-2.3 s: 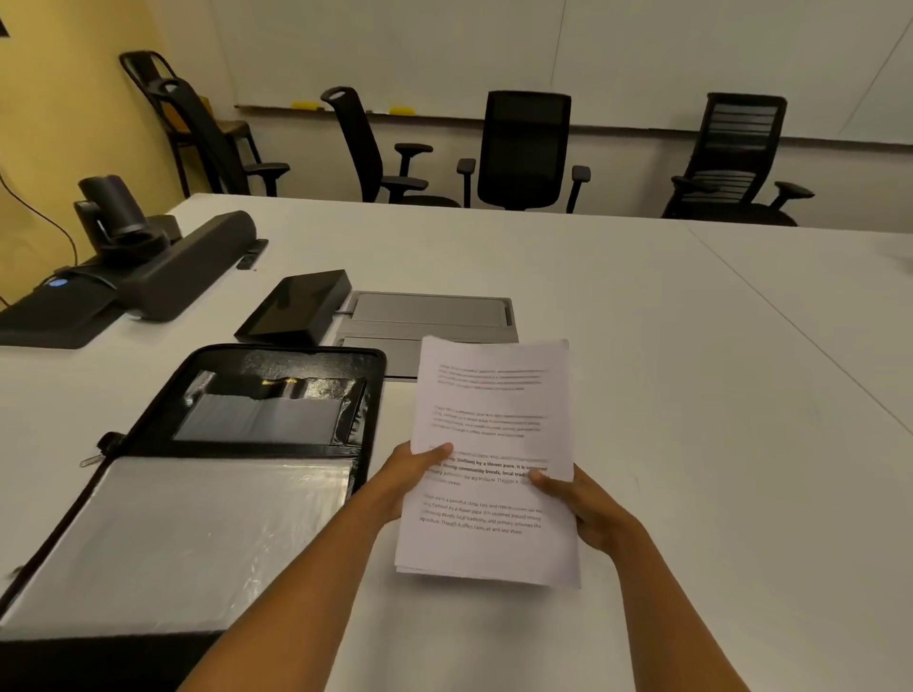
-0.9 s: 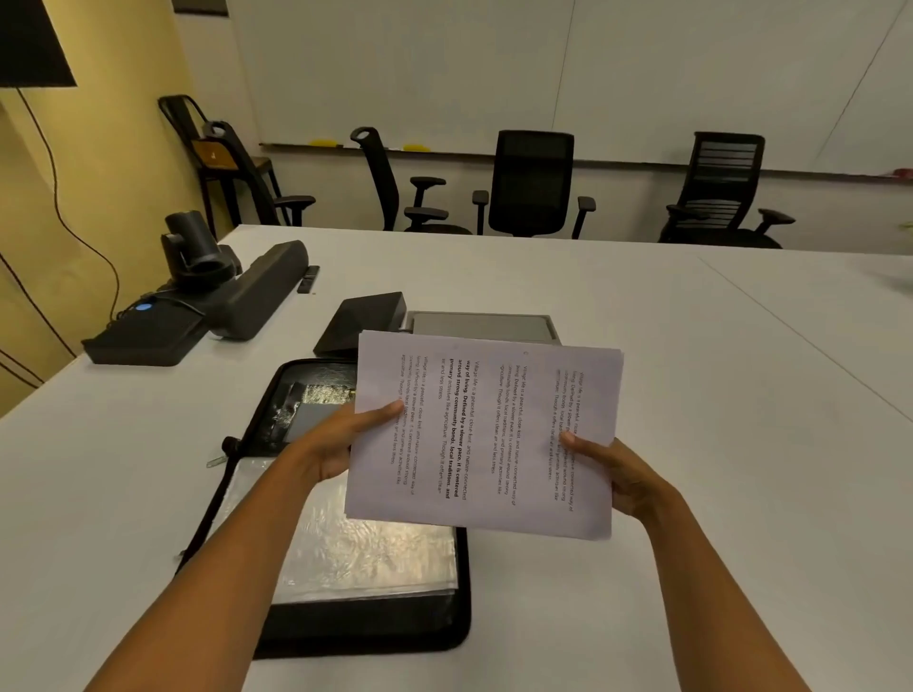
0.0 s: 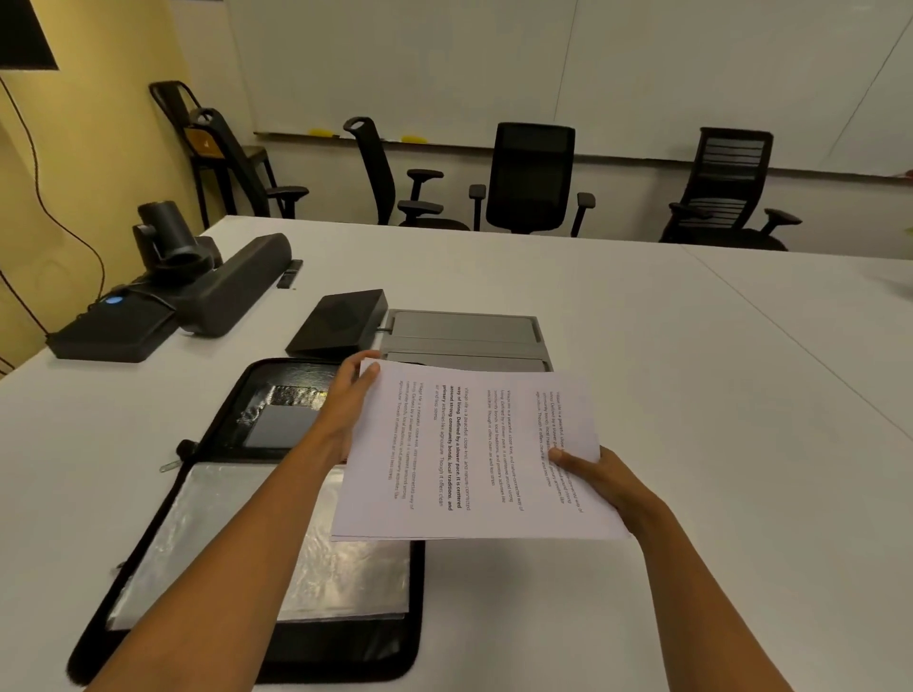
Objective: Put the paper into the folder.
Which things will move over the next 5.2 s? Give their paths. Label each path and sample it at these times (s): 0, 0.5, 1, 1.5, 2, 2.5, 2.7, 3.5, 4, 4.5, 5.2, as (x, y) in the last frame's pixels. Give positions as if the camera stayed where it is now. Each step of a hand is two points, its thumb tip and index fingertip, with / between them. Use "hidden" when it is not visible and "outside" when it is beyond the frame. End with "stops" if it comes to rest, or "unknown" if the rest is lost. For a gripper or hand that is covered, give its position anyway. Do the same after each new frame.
stack of printed white paper: (478, 451) (510, 444) (524, 440) (518, 443) (521, 449) (529, 451) (534, 454) (505, 505) (507, 534) (497, 546) (495, 548)
left hand: (376, 364)/(380, 356) (368, 412)/(368, 414) (401, 528)/(393, 536) (385, 540)/(391, 538) (387, 511)/(380, 500) (389, 515)/(391, 490) (383, 521)/(389, 501) (380, 552)/(371, 489) (401, 576)/(387, 526) (393, 551)/(385, 547) (400, 508)/(401, 477)
right hand: (550, 454)/(544, 450) (571, 456)/(572, 447) (576, 457)/(582, 444) (571, 461)/(578, 447) (573, 467)/(580, 450) (580, 469)/(586, 452) (584, 471)/(591, 455) (559, 515)/(565, 496) (559, 561)/(564, 535) (554, 578)/(556, 552) (555, 579)/(556, 552)

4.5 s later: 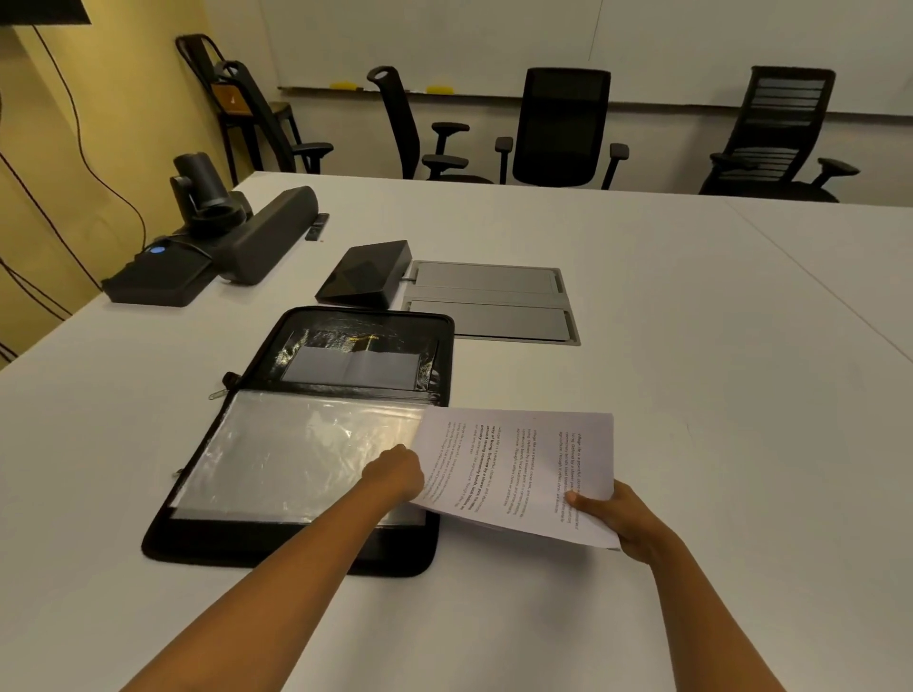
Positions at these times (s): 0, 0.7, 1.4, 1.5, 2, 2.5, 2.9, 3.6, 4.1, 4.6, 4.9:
stack of printed white paper: (511, 469) (509, 472) (482, 471) (483, 474) (473, 483) (437, 478) (425, 482) (423, 480) (378, 471) (373, 473) (370, 470)
left hand: (415, 469)/(408, 468) (422, 436)/(423, 409) (414, 470)/(415, 428) (403, 477)/(399, 439) (378, 519)/(378, 516) (393, 522)/(397, 529) (402, 526)/(403, 514) (420, 449)/(417, 419) (422, 454)/(420, 427) (388, 458)/(389, 429) (341, 482)/(327, 444)
right hand: (563, 497)/(567, 476) (564, 499)/(567, 477) (534, 480)/(537, 461) (535, 476)/(538, 461) (550, 506)/(564, 483) (506, 503)/(528, 470) (503, 501)/(521, 479) (506, 487)/(521, 461) (458, 482)/(476, 448) (462, 479)/(477, 453) (463, 475)/(477, 456)

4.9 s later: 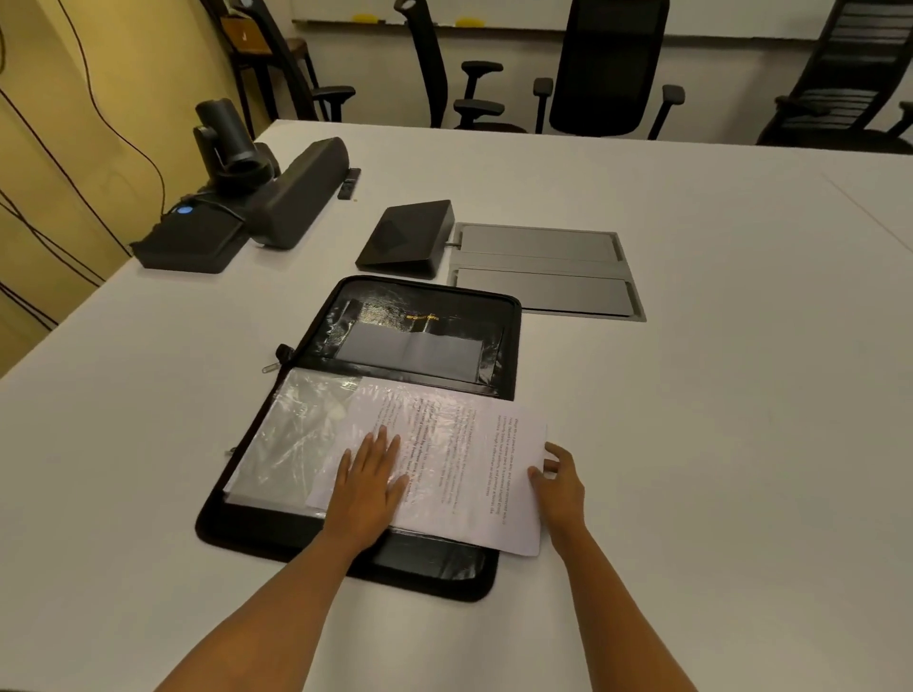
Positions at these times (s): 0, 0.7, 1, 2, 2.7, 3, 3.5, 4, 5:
stack of printed white paper: (435, 459) (387, 455) (381, 454) (352, 452) (364, 454) stops
black zippered portfolio folder: (382, 418) (378, 415) (375, 416) (377, 415) (382, 417) (382, 419) (405, 425) (423, 432) (344, 388)
left hand: (409, 475)/(387, 430) (406, 481)/(393, 438) (393, 477)/(386, 433) (320, 451)/(323, 428) (248, 442)/(244, 481) (251, 446)/(246, 490) (298, 495)/(322, 523) (319, 441)/(325, 467) (186, 452)/(179, 474)
right hand: (533, 466)/(545, 446) (486, 450)/(501, 426) (482, 459)/(491, 436) (480, 459)/(480, 447) (501, 480)/(514, 463) (520, 472)/(529, 461) (505, 483)/(547, 497) (541, 487)/(576, 477) (515, 432)/(529, 417)

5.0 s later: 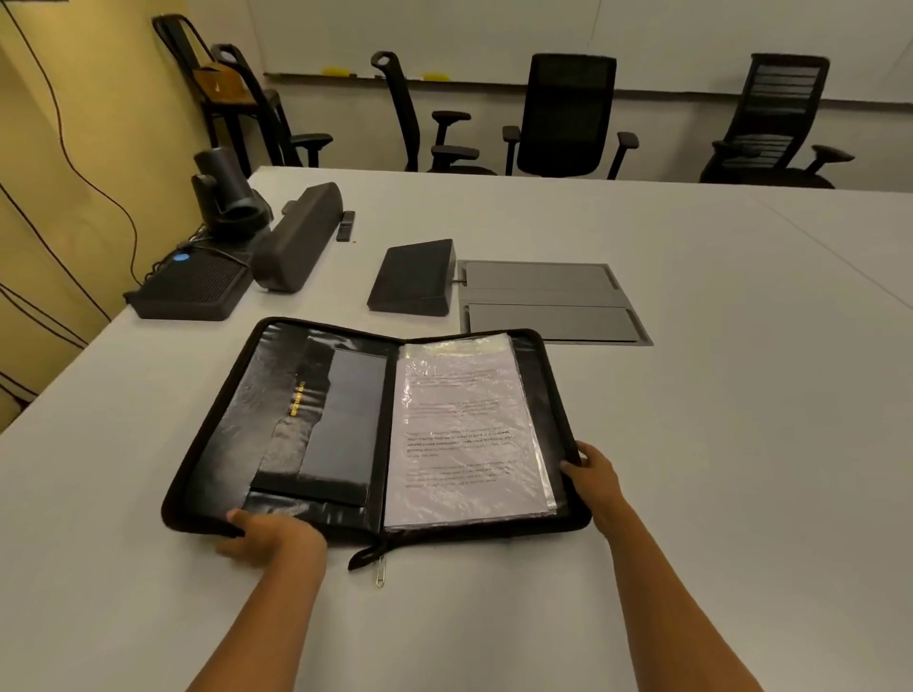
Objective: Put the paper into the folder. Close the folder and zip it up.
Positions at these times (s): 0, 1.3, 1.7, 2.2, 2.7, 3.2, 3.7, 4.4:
black zippered portfolio folder: (388, 431) (475, 432) (487, 422) (486, 431) stops
left hand: (228, 514)/(215, 540) (499, 426)/(479, 385) (480, 495)/(483, 460) (434, 524)/(438, 479) (437, 522)/(440, 481) (386, 531)/(387, 495) (377, 538)/(382, 532) (381, 549)/(380, 533)
right hand: (563, 462)/(570, 445) (512, 351)/(501, 353) (551, 418)/(560, 407) (567, 493)/(579, 473) (563, 505)/(569, 478) (546, 520)/(554, 486) (459, 539)/(455, 502) (398, 549)/(397, 553)

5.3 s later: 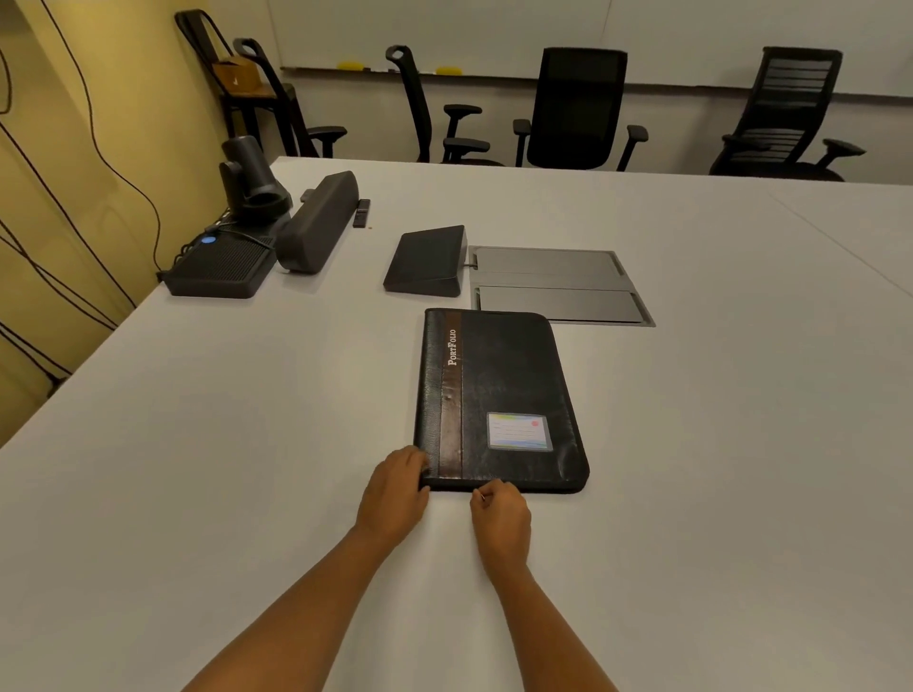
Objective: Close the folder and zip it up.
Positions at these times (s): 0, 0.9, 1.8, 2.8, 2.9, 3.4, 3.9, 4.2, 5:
left hand: (427, 481)/(428, 460) (454, 481)/(464, 441) (534, 483)/(551, 459) (590, 440)/(561, 420) (587, 448)/(561, 419) (576, 406)/(559, 384) (565, 370)/(539, 343) (563, 371)/(538, 345) (554, 336)/(535, 309)
right hand: (480, 491)/(480, 496) (577, 496)/(576, 505) (598, 458)/(602, 463) (587, 423)/(591, 432) (583, 409)/(587, 417) (575, 392)/(580, 400) (575, 384)/(580, 391) (570, 355)/(575, 360) (566, 349)/(571, 355)

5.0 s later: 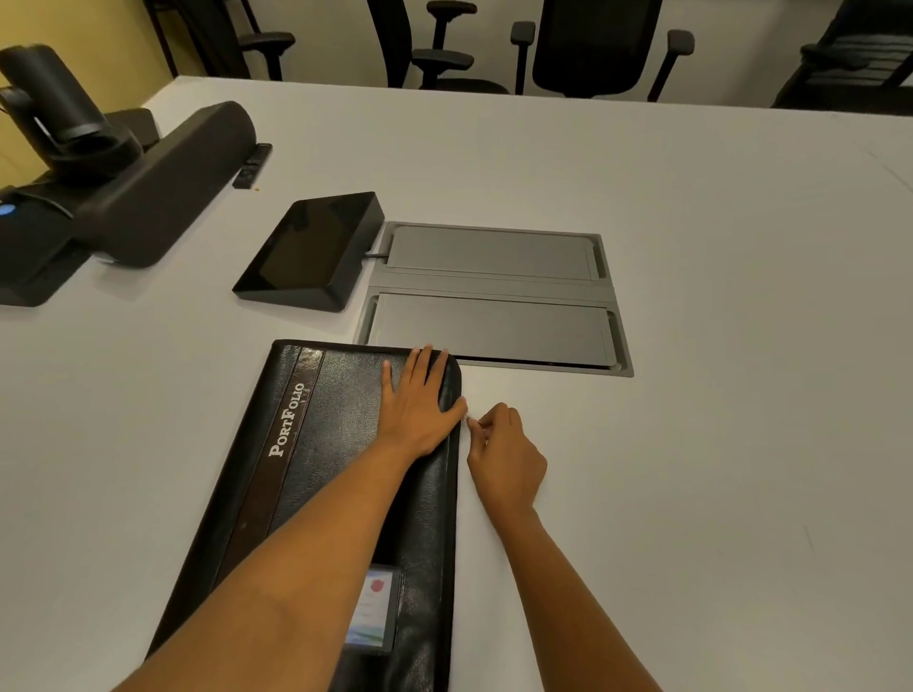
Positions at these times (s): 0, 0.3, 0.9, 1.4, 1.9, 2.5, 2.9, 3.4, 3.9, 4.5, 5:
left hand: (463, 394)/(440, 345) (460, 389)/(439, 344) (462, 366)/(459, 366) (451, 351)/(452, 349) (449, 351)/(453, 353) (440, 347)/(441, 356) (424, 334)/(419, 335) (451, 358)/(443, 351) (459, 349)/(453, 339) (443, 340)/(439, 344) (460, 354)/(453, 343)
right hand: (475, 419)/(485, 427) (471, 376)/(482, 380) (472, 384)/(482, 376) (443, 401)/(457, 410) (441, 401)/(457, 411) (439, 381)/(450, 383) (446, 389)/(448, 385) (459, 384)/(452, 380) (455, 354)/(454, 351) (463, 354)/(461, 357) (462, 348)/(455, 341)

